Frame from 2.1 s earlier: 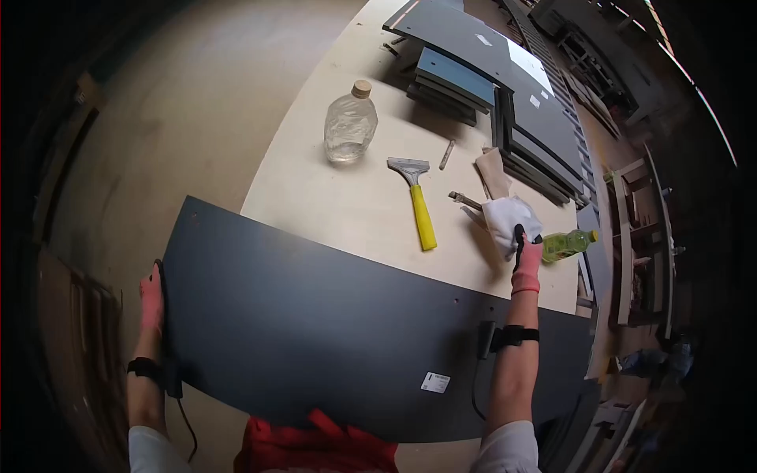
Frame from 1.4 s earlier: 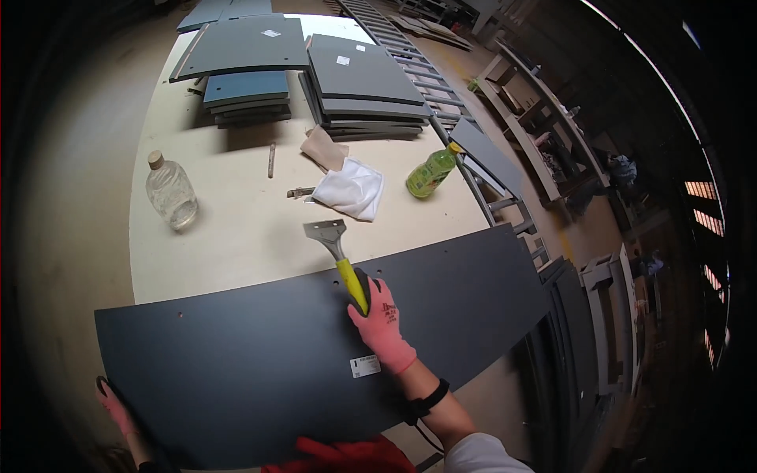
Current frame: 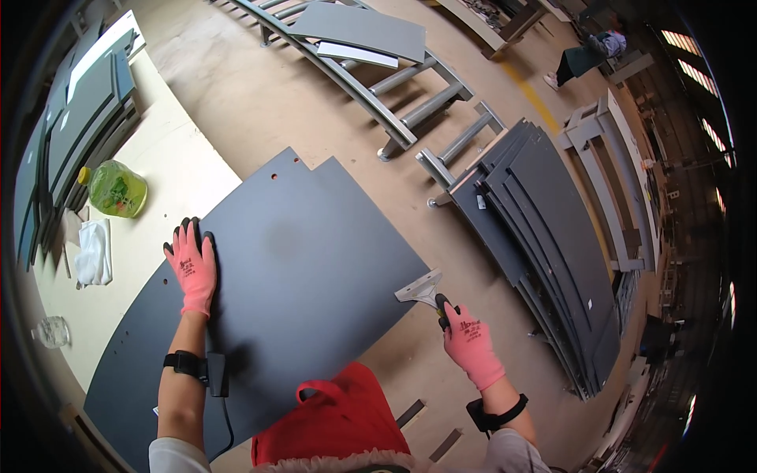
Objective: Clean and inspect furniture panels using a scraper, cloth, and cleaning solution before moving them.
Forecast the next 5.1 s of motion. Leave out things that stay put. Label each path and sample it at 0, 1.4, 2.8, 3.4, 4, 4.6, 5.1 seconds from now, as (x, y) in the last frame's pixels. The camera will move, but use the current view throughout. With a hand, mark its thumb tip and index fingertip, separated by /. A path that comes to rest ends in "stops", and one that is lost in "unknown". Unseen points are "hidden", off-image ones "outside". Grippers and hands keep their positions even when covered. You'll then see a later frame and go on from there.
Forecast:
yellow-handled scraper: (440, 307) (362, 179) (345, 145) (305, 156) (207, 222) (125, 299) (92, 346)
left hand: (205, 239)/(192, 222) (212, 243)/(196, 225) (217, 242)/(201, 222) (217, 241)/(199, 222) (202, 423)/(178, 419) (200, 436)/(185, 435) (195, 432)/(180, 430)
right hand: (446, 330)/(447, 307) (378, 192)/(367, 173) (348, 150)/(330, 149) (307, 163)/(289, 172) (204, 230)/(203, 238) (123, 308)/(126, 314) (92, 356)/(94, 360)

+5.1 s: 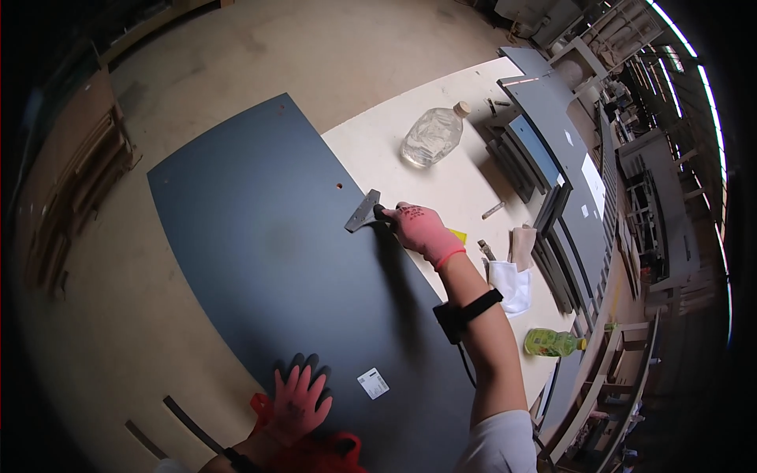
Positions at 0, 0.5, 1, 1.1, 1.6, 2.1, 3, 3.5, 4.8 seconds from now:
yellow-handled scraper: (402, 221) (474, 397) outside outside outside outside outside (427, 468) (226, 239)
left hand: (329, 402)/(322, 378) (331, 393)/(328, 371) outside/(389, 465) outside/(386, 466) outside/(389, 467) outside/(388, 465) outside (275, 467)/(265, 453) (195, 316)/(199, 305)
right hand: (401, 230)/(385, 218) (470, 405)/(479, 382) outside outside outside outside outside (418, 470)/(406, 466) (202, 238)/(207, 238)

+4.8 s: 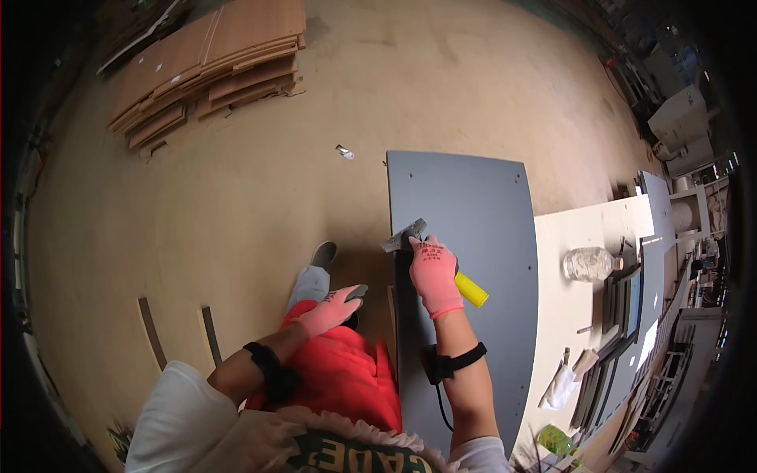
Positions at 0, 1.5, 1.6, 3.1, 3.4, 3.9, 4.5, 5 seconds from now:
yellow-handled scraper: (436, 263) (430, 182) (433, 181) (542, 239) (536, 264) (549, 154) (562, 330) (559, 339)
left hand: (360, 301)/(361, 289) (382, 163)/(386, 174) (382, 161)/(388, 173) (385, 171)/(391, 177) (387, 172)/(390, 181) (388, 141)/(391, 149) (525, 232)/(527, 230) (529, 389)/(527, 384)
right hand: (416, 248)/(414, 247) (425, 185)/(434, 184) (431, 186)/(441, 183) (532, 253)/(539, 240) (525, 276)/(526, 263) (533, 148)/(532, 148) (552, 329)/(564, 332) (567, 405)/(566, 408)

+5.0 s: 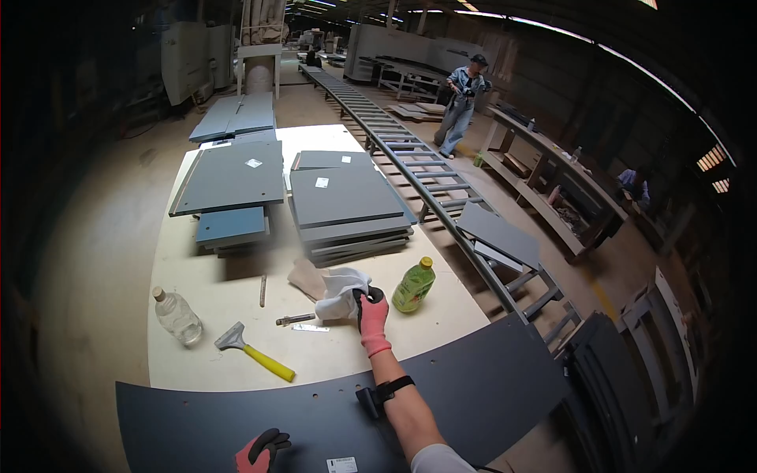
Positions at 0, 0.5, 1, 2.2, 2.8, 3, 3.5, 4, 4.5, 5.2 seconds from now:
white cloth: (342, 294) (313, 441) (207, 438) outside outside outside (321, 449) (287, 419) (258, 402) (309, 434)
clear plastic bottle: (177, 317) (177, 317) (177, 317) (177, 317) (177, 317) (177, 317) (177, 317) (186, 310) (214, 368) (257, 387)
left hand: (273, 446)/(278, 433) (319, 442)/(342, 426) (206, 440)/(209, 431) outside/(200, 466) outside/(240, 466) outside (195, 341)/(157, 309) (185, 320)/(172, 297) (203, 375)/(204, 356) (245, 398)/(269, 393)
right hand: (360, 293)/(367, 288) (352, 416)/(329, 386) (302, 423)/(258, 410) outside/(244, 452) (288, 472)/(312, 432) outside/(290, 453) (317, 442)/(317, 424) (299, 410)/(280, 406) (269, 391)/(252, 383) (344, 425)/(313, 407)

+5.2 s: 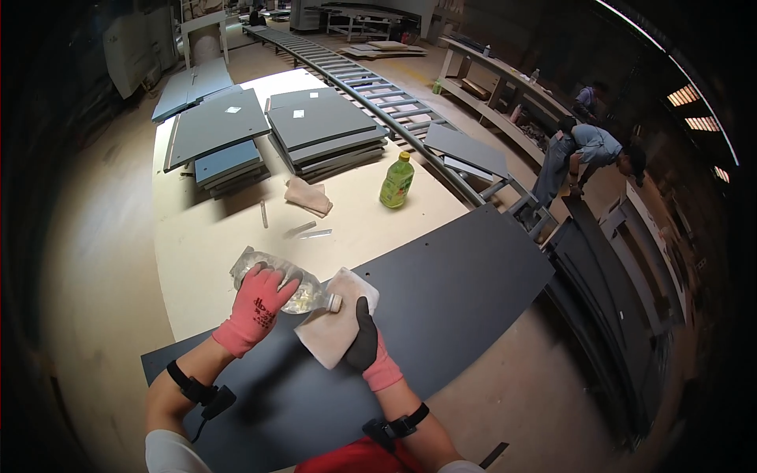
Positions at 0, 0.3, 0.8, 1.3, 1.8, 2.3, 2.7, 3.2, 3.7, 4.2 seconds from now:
white cloth: (337, 318) (336, 303) (467, 354) (445, 336) (542, 264) (537, 267) (491, 224) (486, 221) (479, 213) (481, 228)
clear plastic bottle: (282, 285) (277, 297) (207, 271) (219, 265) stops
left hand: (273, 298)/(295, 281) (266, 311)/(280, 290) (211, 278)/(192, 265) (208, 288)/(181, 277) (384, 258)/(376, 240) (411, 252)/(399, 237) (411, 250)/(401, 232) (492, 182)/(484, 169) (415, 253)/(406, 237) (403, 255)/(393, 241)
right hand: (366, 299)/(333, 295) (361, 287)/(328, 280) (496, 348)/(470, 336) (431, 351)/(444, 331) (534, 271)/(543, 265) (529, 277)/(536, 266) (479, 235)/(487, 225) (463, 216)/(470, 207) (470, 218)/(477, 209) (474, 236)/(480, 224)

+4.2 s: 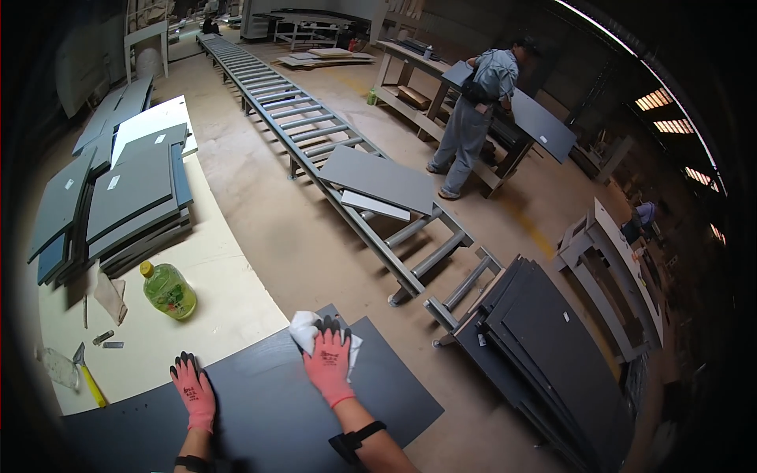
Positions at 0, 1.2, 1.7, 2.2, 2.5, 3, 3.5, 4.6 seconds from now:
yellow-handled scraper: (88, 374) (88, 374) (88, 362) (82, 350) stops
white cloth: (322, 338) (347, 412) (131, 416) (342, 398) (157, 413) (99, 422) hidden hidden
left hand: (201, 378)/(188, 358) (162, 427)/(145, 407) (109, 389)/(103, 370) (91, 402)/(78, 380) unknown
right hand: (306, 352)/(321, 331) (342, 436)/(354, 410) (127, 430)/(127, 411) (322, 397)/(350, 391) (156, 428)/(161, 410) (102, 437)/(98, 420) unknown

